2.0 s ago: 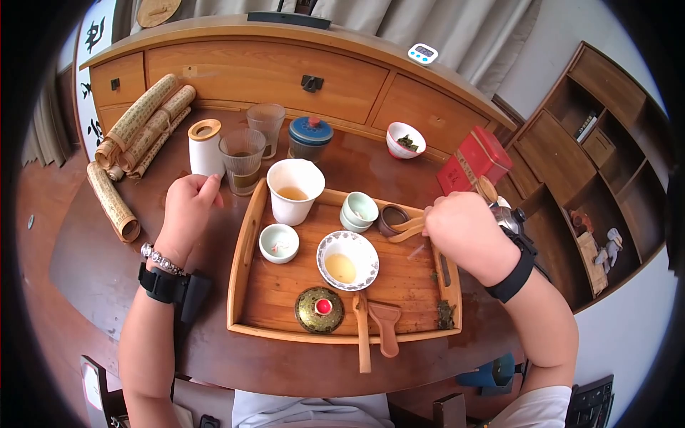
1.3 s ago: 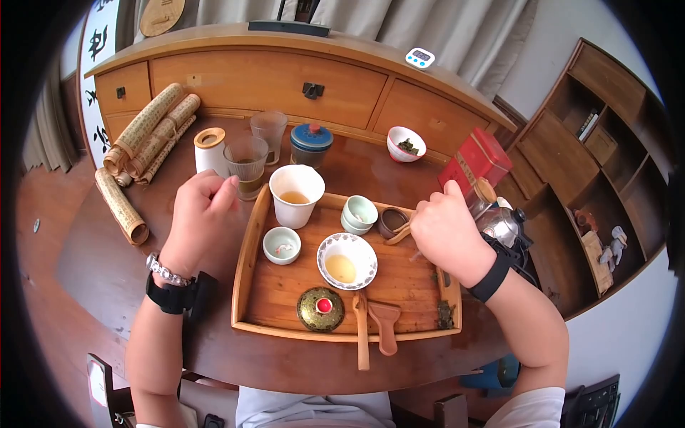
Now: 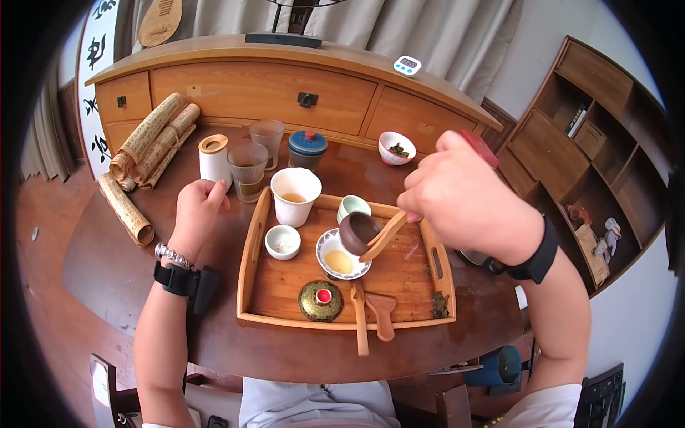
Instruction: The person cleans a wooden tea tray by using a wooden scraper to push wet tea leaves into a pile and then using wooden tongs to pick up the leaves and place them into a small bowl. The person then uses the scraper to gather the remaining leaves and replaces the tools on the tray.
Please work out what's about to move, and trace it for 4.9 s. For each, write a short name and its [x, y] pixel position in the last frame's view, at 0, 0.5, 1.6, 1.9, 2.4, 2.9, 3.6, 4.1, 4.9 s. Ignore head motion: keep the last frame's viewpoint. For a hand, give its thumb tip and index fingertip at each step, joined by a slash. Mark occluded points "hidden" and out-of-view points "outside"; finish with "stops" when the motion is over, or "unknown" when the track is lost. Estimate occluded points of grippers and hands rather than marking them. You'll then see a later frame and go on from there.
wooden tea tongs: [387, 232] [376, 247] [418, 231] [425, 241] [422, 242] [434, 227] [443, 238] stops
dark brown teacup: [359, 232] [339, 250] [380, 221] [399, 233] stops
white bowl with patterned rim: [341, 257] [341, 257] [341, 257] [341, 257] [341, 257] [341, 257] [352, 256] [361, 202] [309, 181]
left hand: [222, 182]/[221, 206] [222, 181]/[221, 206] [220, 166]/[202, 123] [228, 181]/[224, 141] [223, 180]/[212, 134] [228, 184]/[216, 142] [365, 285]/[375, 230] [366, 230]/[388, 161] [322, 203]/[307, 147]
right hand: [428, 211]/[436, 215] [402, 236]/[397, 235] [439, 236]/[435, 230] [449, 240]/[450, 245] [442, 239]/[445, 246] [456, 243]/[454, 235] [462, 254]/[458, 246] stops

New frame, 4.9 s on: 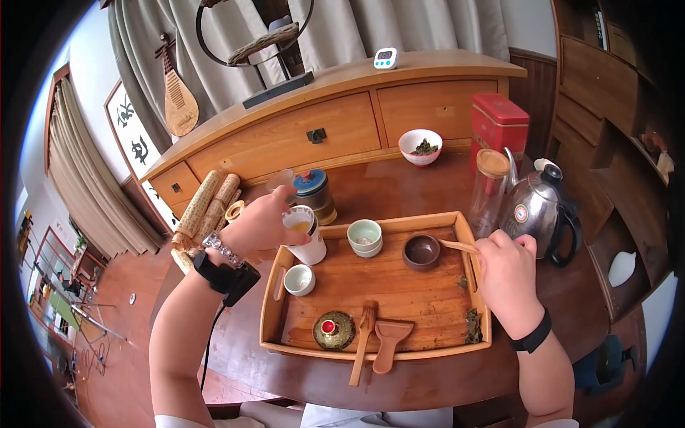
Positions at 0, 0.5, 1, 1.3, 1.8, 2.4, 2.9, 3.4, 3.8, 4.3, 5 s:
wooden tea tongs: [462, 247] [462, 246] [462, 247] [462, 248] [464, 248] [466, 250] [472, 248] [487, 260] [481, 272] [486, 277] [470, 279]
green-gold lid with red knob: [334, 331] [334, 331] [336, 330] [336, 330] [292, 221] [296, 225] stops
wooden tea brush: [363, 341] [363, 341] [363, 341] [363, 341] [363, 341] [363, 341] [363, 341] [364, 333] [352, 327] [297, 295] [335, 259]
left hand: [308, 242]/[291, 192] [297, 206]/[279, 157] [332, 332]/[331, 320] [328, 337]/[332, 325] [281, 220]/[282, 206] [290, 224]/[290, 215] [291, 227]/[291, 214] [357, 398]/[363, 362] [337, 360]/[346, 349] [287, 292]/[292, 283] [328, 246]/[322, 240]
right hand: [492, 259]/[483, 255] [491, 259]/[483, 253] [491, 260]/[481, 253] [490, 260]/[481, 254] [490, 260]/[484, 254] [486, 262]/[479, 250] [483, 253]/[487, 244] [500, 227]/[496, 238] [488, 241]/[485, 257] [512, 230]/[500, 264] [494, 243]/[487, 277]

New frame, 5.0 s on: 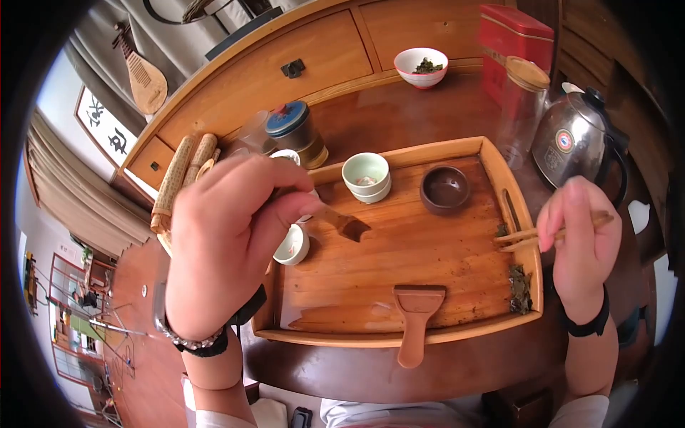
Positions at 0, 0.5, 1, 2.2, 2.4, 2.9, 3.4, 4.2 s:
wooden tea tongs: [533, 234] [508, 243] [507, 255] [511, 254] [512, 246] [560, 283] hidden hidden
wooden tea brush: [326, 214] [303, 231] [169, 149] [192, 172] stops
left hand: [306, 198]/[294, 189] [268, 211]/[248, 196] [136, 146]/[137, 149] [131, 147]/[132, 141] [233, 199]/[234, 178] [529, 348]/[535, 262] [521, 341]/[538, 330] [297, 224]/[278, 206]
right hand: [569, 179]/[555, 230] [555, 240]/[536, 263] [556, 239]/[539, 261] [550, 230]/[539, 264] [546, 212]/[527, 245] [524, 264]/[521, 237] [484, 285]/[496, 264] [521, 229]/[544, 147]

